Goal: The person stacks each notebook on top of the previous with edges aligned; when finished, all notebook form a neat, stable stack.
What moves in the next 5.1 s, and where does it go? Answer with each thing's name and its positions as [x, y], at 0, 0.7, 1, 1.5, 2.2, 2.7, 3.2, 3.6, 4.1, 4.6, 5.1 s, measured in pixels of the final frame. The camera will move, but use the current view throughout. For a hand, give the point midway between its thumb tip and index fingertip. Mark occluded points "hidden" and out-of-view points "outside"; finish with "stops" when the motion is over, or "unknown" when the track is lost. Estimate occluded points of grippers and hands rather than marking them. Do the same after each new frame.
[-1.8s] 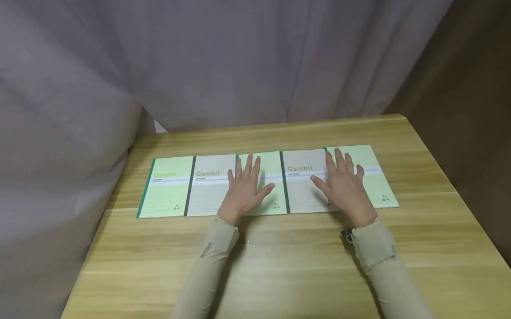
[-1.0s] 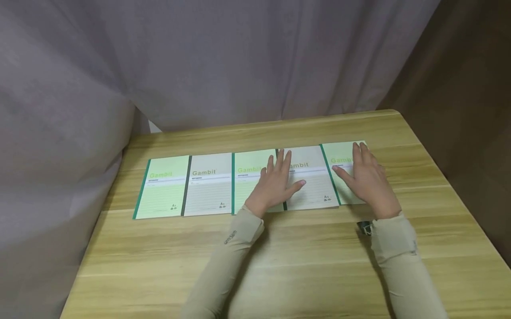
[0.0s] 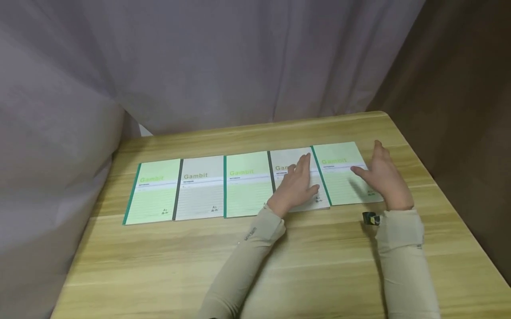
left hand: [321, 169] [332, 171] [334, 172] [332, 174] [334, 173] [335, 174] [333, 172] [335, 173] [334, 172] [326, 168] [319, 167]
right hand: [373, 153] [375, 167] [376, 169] [369, 176] [376, 178] [376, 182] unknown

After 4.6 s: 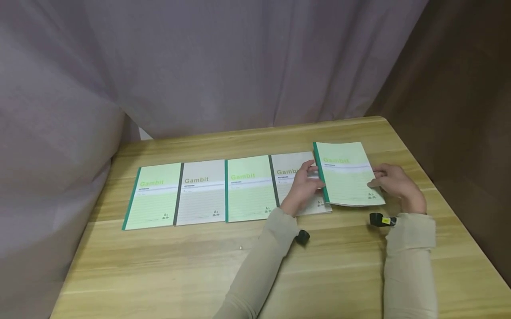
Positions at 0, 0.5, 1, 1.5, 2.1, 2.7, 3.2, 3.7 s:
green Gambit notebook: [348, 173] [341, 170] [333, 171] [322, 168] [308, 166] [292, 164] [280, 166] [269, 168]
left hand: [328, 172] [321, 170] [312, 172] [301, 169] [287, 168] [271, 168] [260, 169] [250, 172]
right hand: [376, 177] [372, 173] [365, 173] [354, 171] [340, 168] [324, 166] [312, 169] [302, 171]

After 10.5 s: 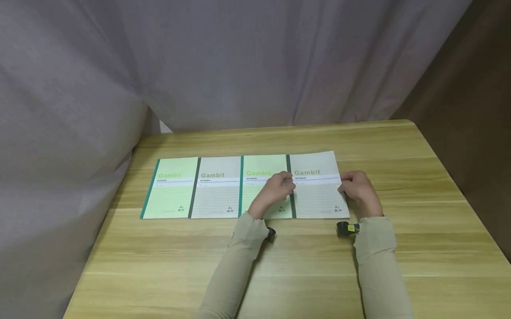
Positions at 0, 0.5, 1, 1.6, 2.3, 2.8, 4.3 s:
grey Gambit notebook: [317, 183] [321, 185] [323, 185] [325, 185] [322, 182] [321, 181] [305, 175]
left hand: [301, 180] [305, 181] [303, 180] [306, 181] [303, 178] [301, 176] [285, 171]
right hand: [347, 184] [352, 185] [350, 188] [351, 187] [352, 184] [351, 183] [337, 176]

